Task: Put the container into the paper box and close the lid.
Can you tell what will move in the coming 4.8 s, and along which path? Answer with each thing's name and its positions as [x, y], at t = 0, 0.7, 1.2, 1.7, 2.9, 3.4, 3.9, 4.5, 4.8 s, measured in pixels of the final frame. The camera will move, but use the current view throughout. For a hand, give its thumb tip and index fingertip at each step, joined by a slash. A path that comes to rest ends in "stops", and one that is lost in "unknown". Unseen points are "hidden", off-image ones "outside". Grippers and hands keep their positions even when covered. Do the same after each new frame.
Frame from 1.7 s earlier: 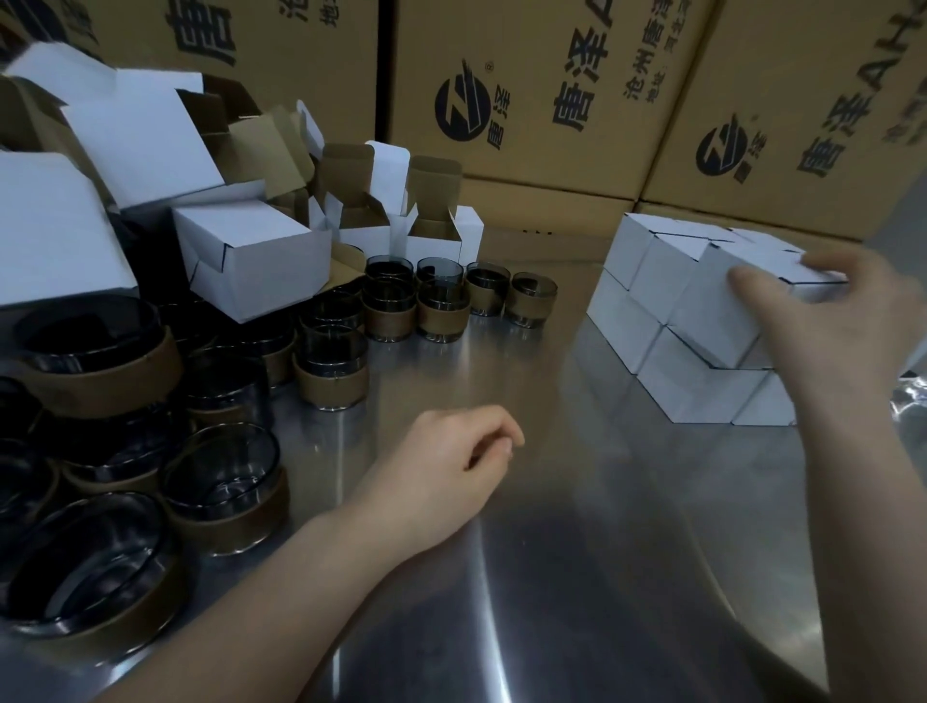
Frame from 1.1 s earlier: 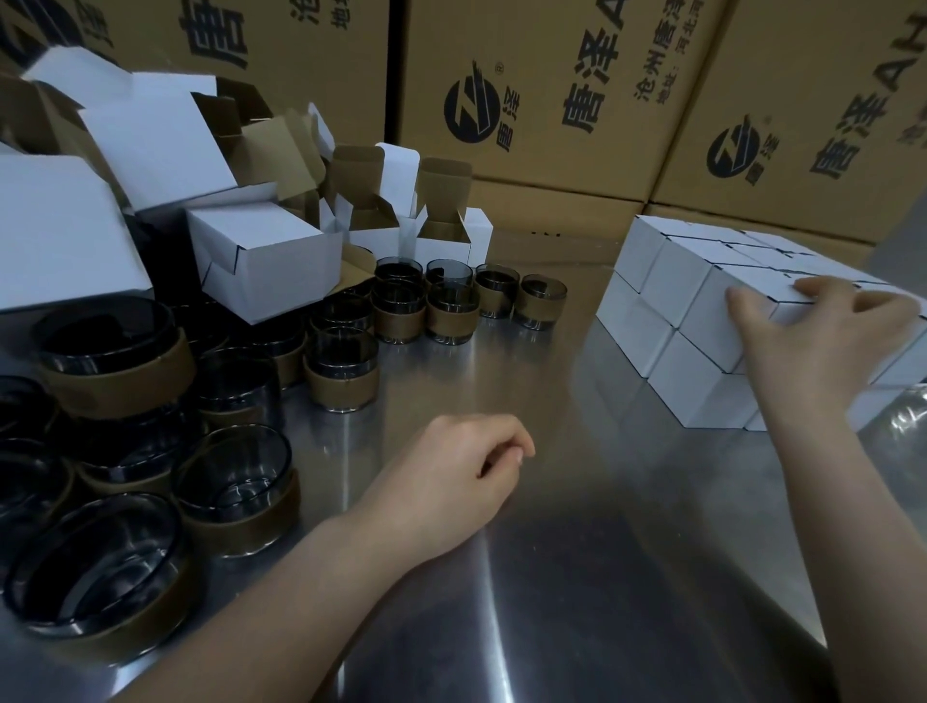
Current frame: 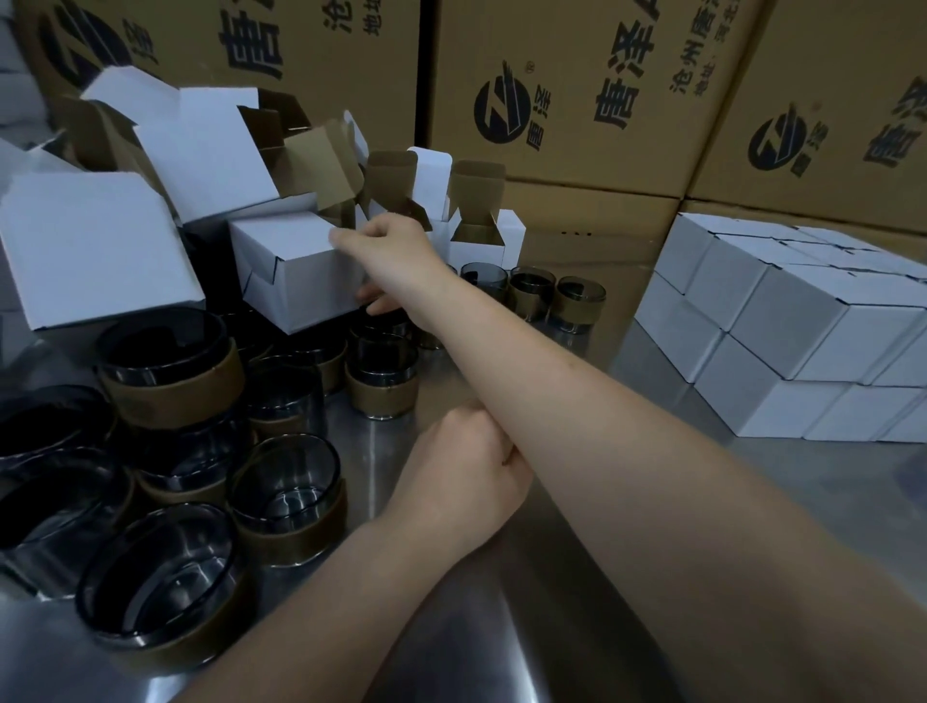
white paper box: [301, 270] [424, 288] [516, 309] [526, 373] [504, 377] [531, 380] [528, 366] [543, 392] [539, 393]
glass cup with brown sleeve: [287, 499] [287, 499] [287, 499] [287, 499] [287, 499] [322, 427] [356, 356] [556, 288] [569, 313]
left hand: [522, 444]/[506, 468] [527, 410]/[546, 411] [487, 378]/[460, 303] [529, 400]/[496, 296] [479, 452]/[475, 393] [520, 406]/[516, 312] [516, 415]/[499, 345] [532, 411]/[524, 313] [528, 418]/[503, 313]
right hand: [331, 228]/[352, 248] [465, 240]/[471, 253] [558, 296]/[562, 302] [562, 354]/[553, 360] [468, 334]/[446, 319] unknown

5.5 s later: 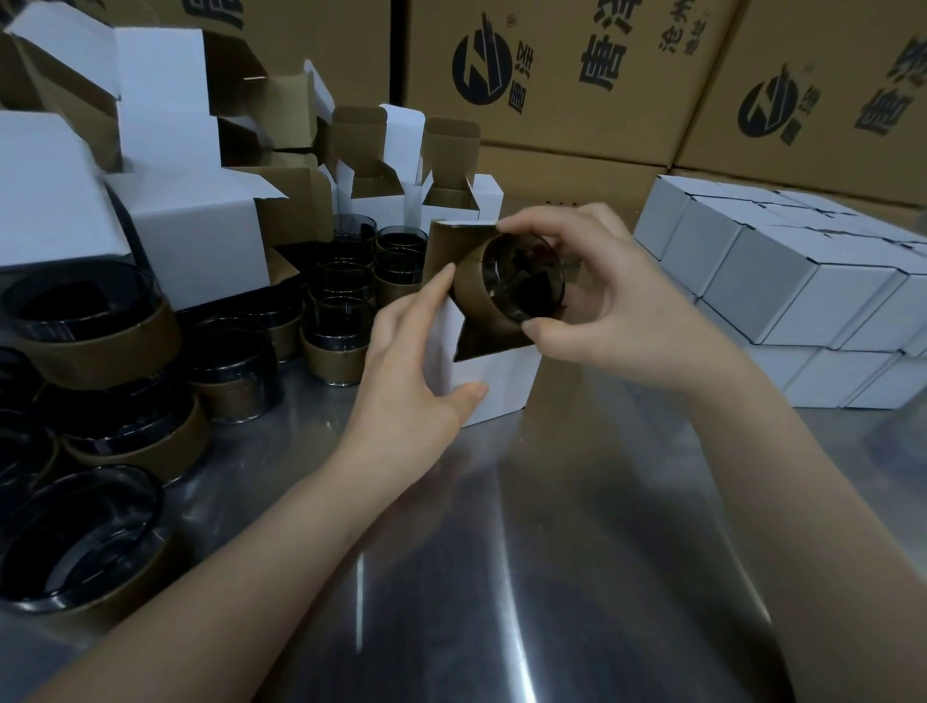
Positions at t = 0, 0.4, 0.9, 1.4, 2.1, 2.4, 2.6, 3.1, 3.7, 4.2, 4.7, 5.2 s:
glass cup with brown sleeve: [508, 283] [503, 283] [504, 301] [497, 323] [494, 343] [506, 339] [506, 339] hidden hidden hidden hidden hidden
left hand: [482, 384]/[448, 264] [481, 382]/[441, 264] [492, 387]/[452, 269] [497, 391]/[466, 273] [491, 388]/[469, 269] [492, 390]/[486, 290] [492, 342]/[499, 297] [456, 337]/[457, 286] [445, 336]/[483, 314] [475, 356]/[486, 321] [483, 340]/[488, 314] [492, 346]/[489, 321]
right hand: [530, 326]/[501, 233] [493, 295]/[493, 210] [501, 322]/[510, 233] [480, 341]/[502, 282] [482, 352]/[492, 322] [555, 259]/[533, 258] [554, 289]/[546, 263] [503, 326]/[489, 287] [508, 303]/[473, 303] [512, 366]/[483, 301] [520, 341]/[487, 301] [519, 356]/[487, 306]

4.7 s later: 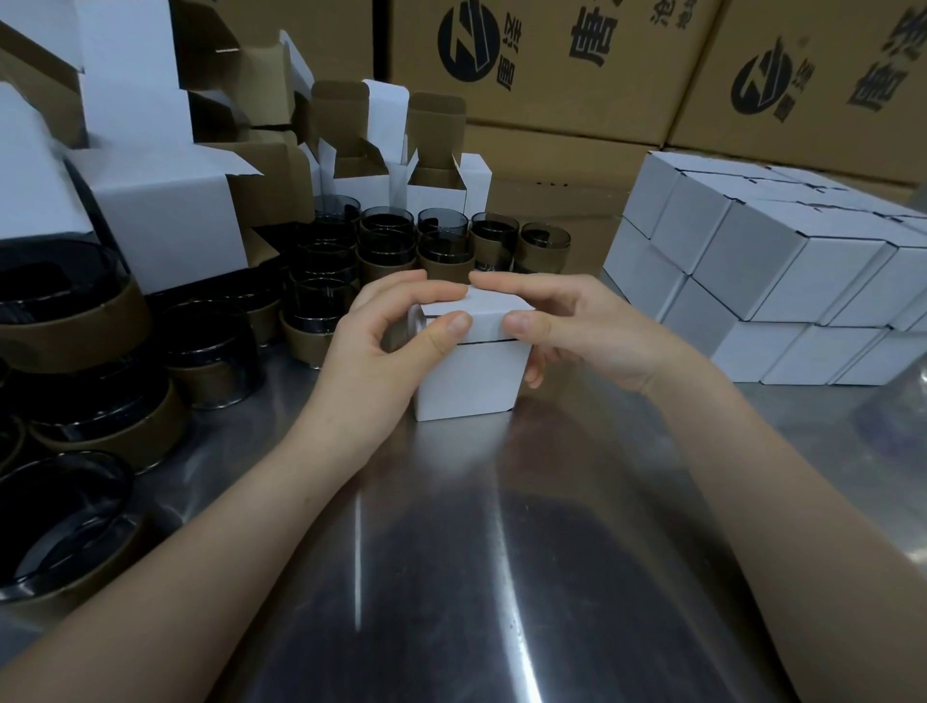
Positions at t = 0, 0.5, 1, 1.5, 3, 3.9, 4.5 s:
white paper box: [471, 355] [470, 355] [472, 355] [472, 355] [476, 348] [593, 169] [577, 212]
left hand: [465, 318]/[471, 292] [475, 325]/[471, 299] [463, 324]/[472, 305] [459, 330]/[468, 309] [457, 326]/[458, 276] [485, 371]/[496, 357] [482, 378]/[500, 365]
right hand: [505, 320]/[472, 280] [504, 336]/[472, 286] [506, 312]/[469, 289] [500, 320]/[469, 292] [458, 360]/[454, 279] [590, 183]/[625, 164] [566, 198]/[605, 201]

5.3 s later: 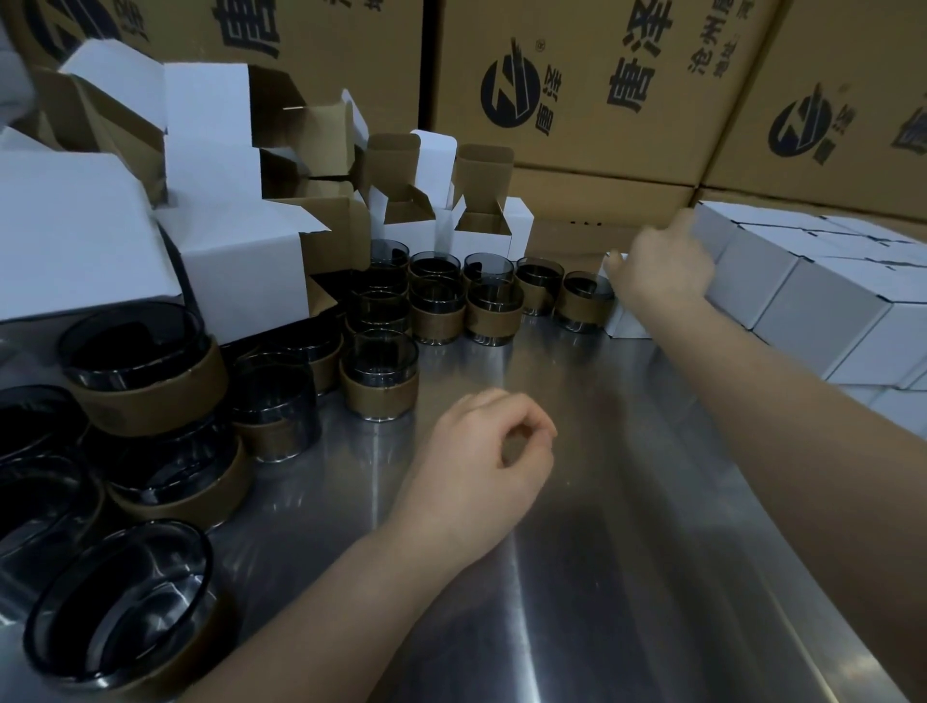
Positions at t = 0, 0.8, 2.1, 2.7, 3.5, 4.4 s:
white paper box: [632, 299] [650, 287] stops
white paper box: [487, 228] [486, 227] [521, 377] [545, 400] stops
left hand: [546, 433]/[558, 442] [623, 504]/[595, 513] [544, 408]/[493, 299] [556, 436]/[530, 346] [556, 435]/[522, 345] [554, 436]/[532, 339]
right hand: [622, 248]/[649, 260] [494, 227]/[506, 247] [579, 343]/[552, 343] [586, 318]/[594, 302] [614, 292]/[593, 284] [561, 290]/[583, 265]

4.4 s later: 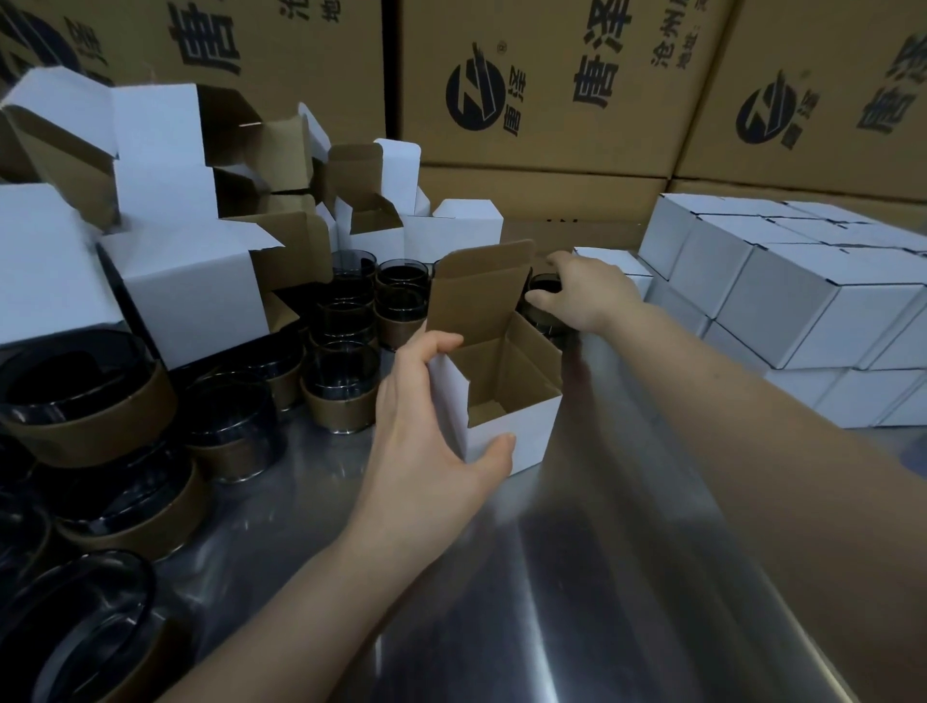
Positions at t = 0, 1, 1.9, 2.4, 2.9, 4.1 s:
glass cup with brown sleeve: [547, 302] [566, 292] [493, 313] [511, 347] [499, 361] [489, 383]
left hand: [514, 438]/[478, 344] [521, 422]/[475, 336] [516, 423]/[453, 329] [517, 427]/[454, 338] stops
right hand: [528, 289]/[551, 263] [562, 281]/[579, 259] [523, 331]/[508, 246] [511, 365]/[510, 288] [473, 382]/[491, 320] [465, 406]/[495, 366]

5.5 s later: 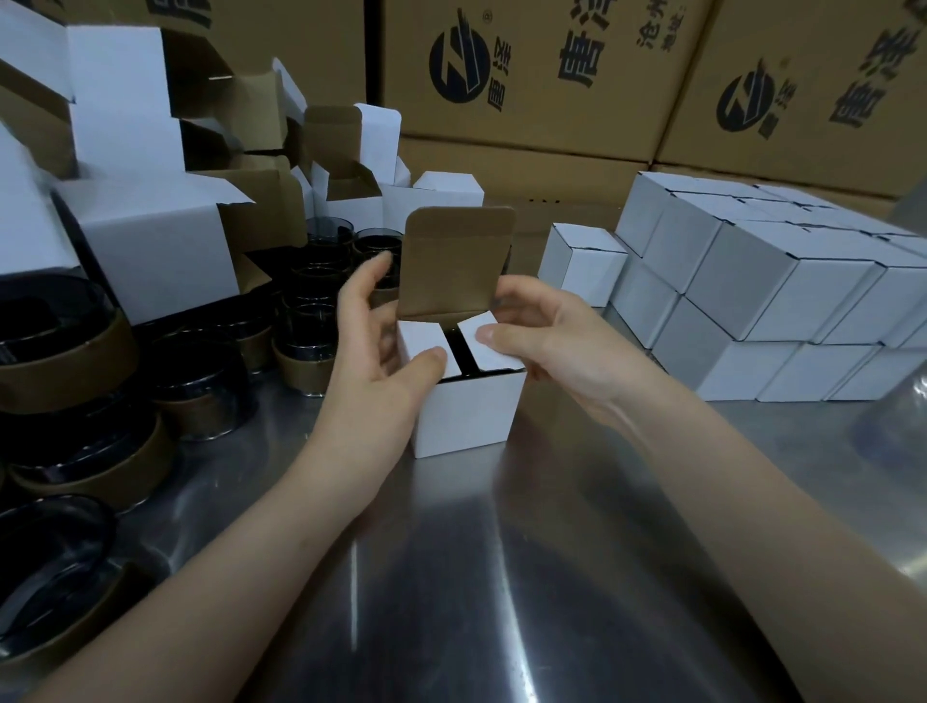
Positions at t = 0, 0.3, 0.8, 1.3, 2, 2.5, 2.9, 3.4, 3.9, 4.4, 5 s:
white paper box: [462, 386] [463, 385] [460, 385] [464, 386] [465, 389] [465, 390] [466, 390] [465, 388] [464, 377] [504, 358] [595, 322]
left hand: [440, 350]/[406, 255] [441, 350]/[439, 317] [432, 327]/[445, 340] [492, 408]/[443, 341] [481, 370]/[440, 333] [477, 364]/[443, 331] [459, 349]/[441, 338] [457, 374]/[444, 341] [475, 351]/[425, 297] [471, 360]/[448, 323] [463, 372]/[462, 348]
right hand: [476, 328]/[465, 298] [497, 323]/[462, 307] [490, 368]/[464, 315] [482, 393]/[463, 312] [482, 362]/[467, 315] [493, 377]/[468, 317] [493, 345]/[471, 317] [487, 375]/[467, 331] [477, 363]/[439, 327] [467, 359]/[475, 304] [594, 310]/[618, 298]

